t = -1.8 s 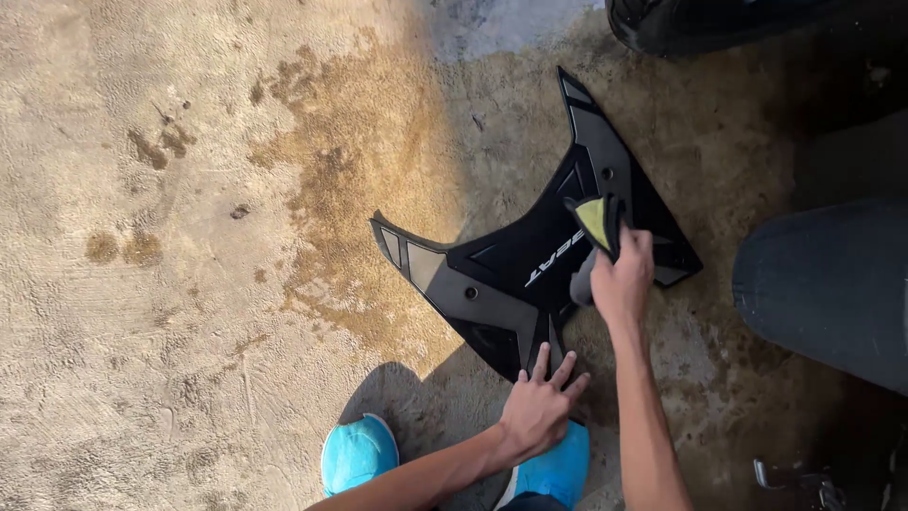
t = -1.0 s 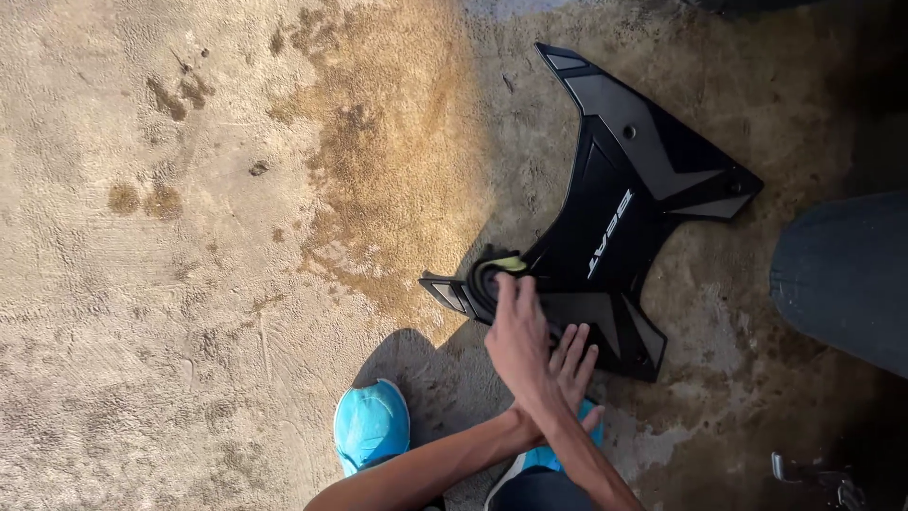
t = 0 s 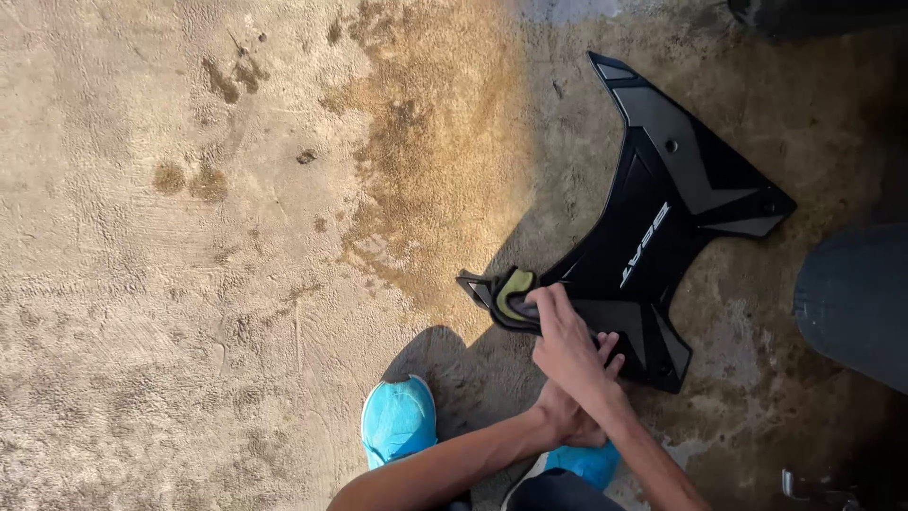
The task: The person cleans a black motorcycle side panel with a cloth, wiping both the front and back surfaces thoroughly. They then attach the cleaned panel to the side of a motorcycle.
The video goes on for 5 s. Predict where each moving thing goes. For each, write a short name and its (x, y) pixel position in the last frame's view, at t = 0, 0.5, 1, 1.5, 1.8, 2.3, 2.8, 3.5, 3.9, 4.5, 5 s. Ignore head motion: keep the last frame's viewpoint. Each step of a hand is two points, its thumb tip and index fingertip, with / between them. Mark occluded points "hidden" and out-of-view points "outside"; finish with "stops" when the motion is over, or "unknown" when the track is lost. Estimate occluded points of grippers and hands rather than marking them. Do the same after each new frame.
black BEAT motorcycle panel: (641, 241) (634, 246) (626, 246) (635, 250) (637, 247) (642, 244) (653, 192) (630, 185) (617, 181) (629, 188) (619, 188)
gray and yellow microfiber cloth: (511, 298) (466, 303) (392, 282) (491, 281) (468, 308) (533, 214) (555, 197) (570, 278) (565, 290) (528, 217) (565, 312)
left hand: (610, 414)/(614, 361) (617, 421)/(613, 364) (606, 397)/(608, 354) (618, 427)/(613, 371) (619, 423)/(611, 362) (578, 350)/(595, 342) (508, 202)/(510, 165) (500, 161)/(505, 129) (481, 137)/(495, 95) (507, 138)/(507, 136) (512, 189)/(502, 157)
right hand: (549, 337)/(530, 303) (482, 305)/(475, 300) (405, 279)/(402, 279) (514, 299)/(510, 278) (486, 311)/(469, 301) (558, 225)/(542, 203) (581, 204)/(562, 190) (610, 281)/(572, 269) (564, 307)/(543, 296) (552, 233)/(518, 207) (601, 321)/(558, 312)

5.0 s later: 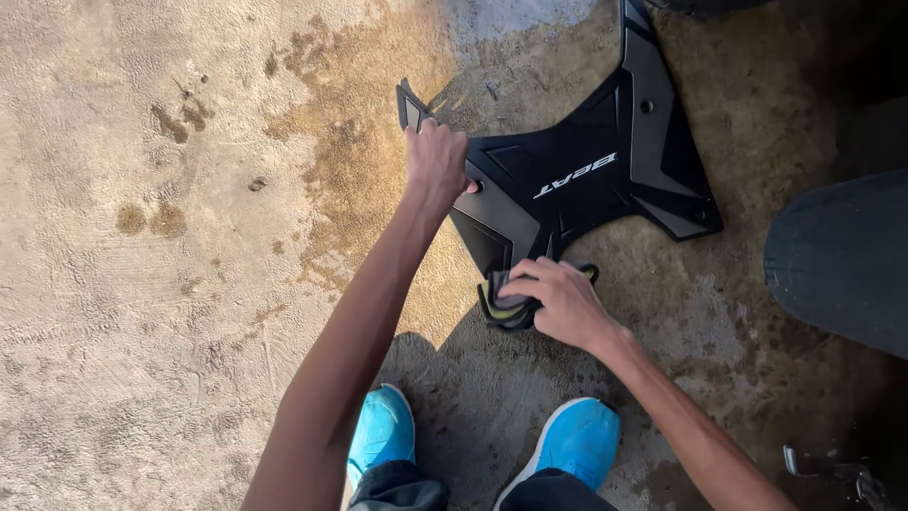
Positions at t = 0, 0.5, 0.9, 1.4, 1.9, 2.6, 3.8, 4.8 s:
black BEAT motorcycle panel: (569, 172) (567, 173) (572, 167) (568, 168) (568, 154) (568, 159) (571, 158) (566, 132)
gray and yellow microfiber cloth: (516, 297) (517, 276) (496, 210) (526, 298) (487, 211) (477, 211) (522, 295) (568, 185)
left hand: (467, 185)/(453, 155) (465, 191)/(450, 152) (460, 170)/(455, 150) (473, 182)/(459, 154) (470, 158)/(459, 110) (471, 158)/(463, 114) (505, 157)/(484, 104) (507, 165)/(486, 105)
right hand: (553, 302)/(509, 297) (534, 297)/(502, 290) (526, 229)/(494, 205) (558, 312)/(521, 308) (504, 249)/(461, 207) (495, 231)/(449, 191) (536, 325)/(494, 304) (588, 190)/(561, 149)

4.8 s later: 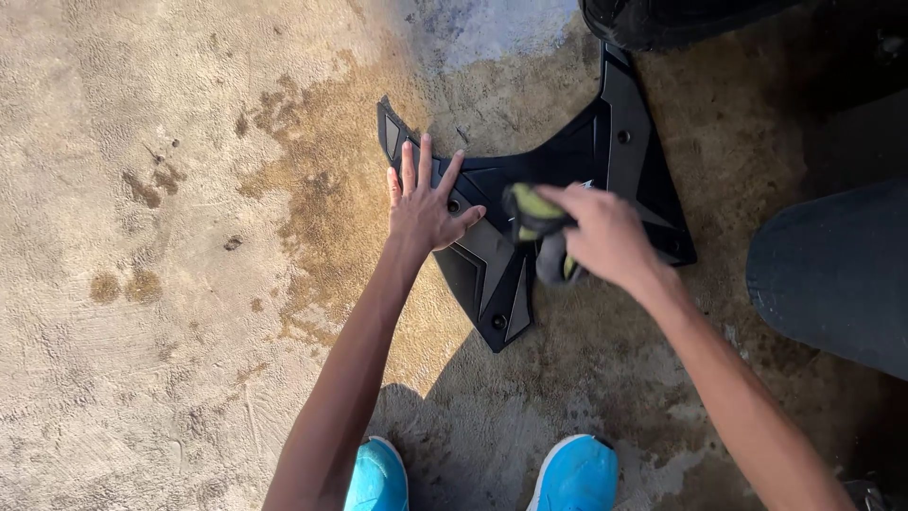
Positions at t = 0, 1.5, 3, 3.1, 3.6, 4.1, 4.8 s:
black BEAT motorcycle panel: (539, 173) (539, 199) (538, 199) (539, 199) (533, 198) (530, 190) (546, 197)
gray and yellow microfiber cloth: (545, 227) (445, 239) (420, 298) (421, 312) (588, 223) (544, 248) (477, 296)
left hand: (482, 209)/(458, 152) (407, 172)/(429, 163) (446, 203)/(407, 146) stops
right hand: (565, 231)/(535, 193) (447, 261)/(420, 227) (433, 340)/(397, 304) (421, 328)/(402, 299) (569, 260)/(564, 211) (552, 249)/(564, 219) (480, 309)/(466, 278)

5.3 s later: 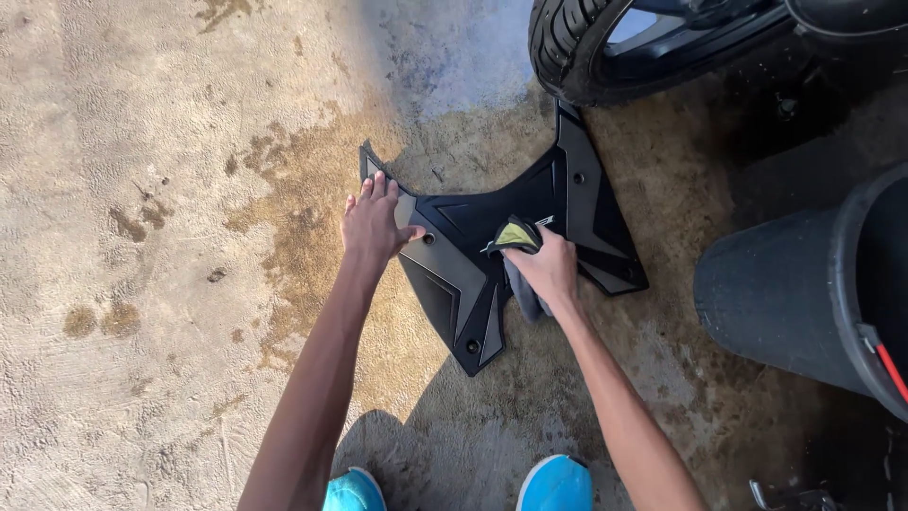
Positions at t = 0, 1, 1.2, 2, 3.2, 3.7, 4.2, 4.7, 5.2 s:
gray and yellow microfiber cloth: (521, 255) (572, 253) (564, 264) (539, 273) (449, 253) (453, 260) (569, 218) (477, 233) (479, 228)
left hand: (421, 233)/(392, 182) (425, 236)/(393, 186) (427, 236)/(395, 186) (424, 236)/(392, 185) (423, 239)/(392, 185) (423, 235)/(392, 184) (425, 233)/(395, 187) (482, 306)/(470, 259) (465, 363)/(468, 337)
right hand: (504, 252)/(517, 243) (561, 258)/(587, 240) (560, 274)/(574, 247) (543, 278)/(541, 256) (460, 266)/(452, 240) (456, 267)/(449, 246) (566, 221)/(579, 197) (482, 254)/(472, 223) (486, 256)/(487, 212)

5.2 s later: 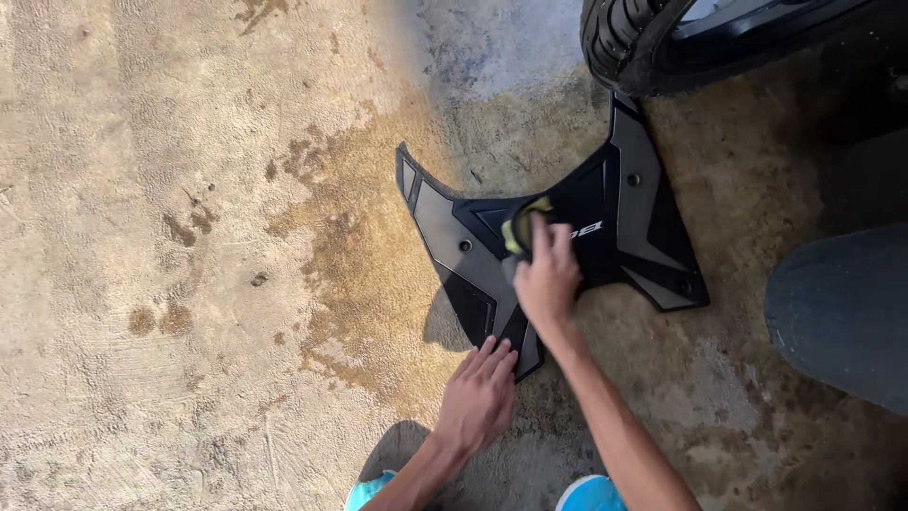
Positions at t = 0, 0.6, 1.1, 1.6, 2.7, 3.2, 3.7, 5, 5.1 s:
black BEAT motorcycle panel: (560, 220) (552, 236) (556, 235) (586, 246) (482, 262) (374, 254) (409, 263) (461, 284) (461, 284)
gray and yellow microfiber cloth: (526, 234) (638, 201) (479, 293) (801, 355) (679, 216) (572, 221) (483, 198) (501, 353) (495, 361)
left hand: (508, 380)/(512, 352) (516, 415)/(526, 378) (518, 393)/(528, 371) (589, 314)/(570, 340) (320, 261)/(349, 279) (246, 277)/(271, 281) (294, 343)/(312, 353) (483, 397)/(443, 332) (523, 447)/(477, 362)
right hand: (533, 264)/(536, 217) (637, 228)/(645, 196) (507, 317)/(495, 293) (867, 378)/(854, 340) (681, 229)/(687, 207) (569, 224)/(578, 208) (481, 192)/(478, 185) (563, 332)/(520, 315) (543, 358)/(498, 341)

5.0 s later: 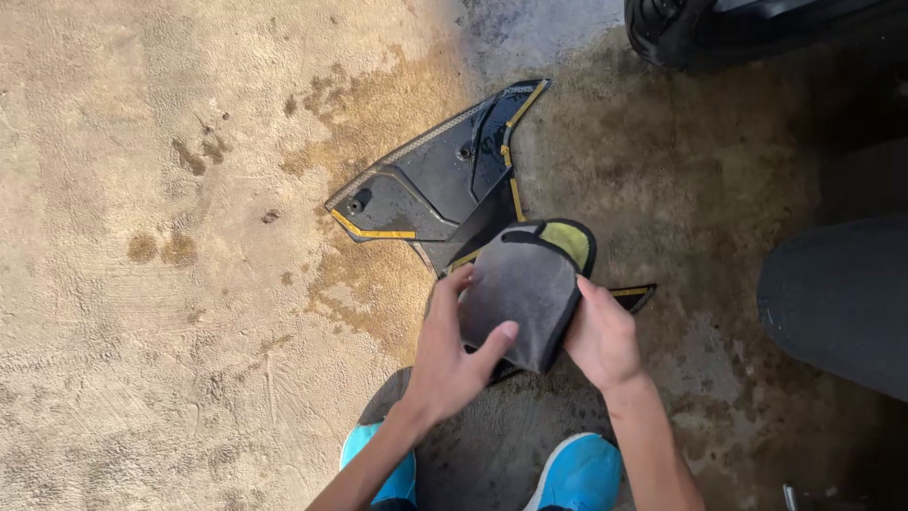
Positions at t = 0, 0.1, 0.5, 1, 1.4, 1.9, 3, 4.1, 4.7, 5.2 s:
gray and yellow microfiber cloth: (526, 291) (521, 297) (519, 302) (511, 308) (531, 298) (489, 265) (503, 242) (513, 279) (506, 322) (508, 323)
left hand: (514, 322)/(472, 266) (546, 373)/(503, 297) (505, 330)/(497, 328) (454, 308)/(449, 260) (553, 384)/(561, 354) (447, 300)/(433, 256) (467, 322)/(479, 270) (476, 336)/(499, 291) (475, 380)/(486, 334) (471, 380)/(481, 337)
right hand: (585, 277)/(543, 261) (568, 296)/(522, 281) (547, 311)/(519, 294) (576, 309)/(558, 291) (574, 304)/(546, 290) (492, 320)/(465, 278) (526, 303)/(492, 257) (534, 342)/(506, 298) (532, 387)/(496, 342) (541, 382)/(504, 344)

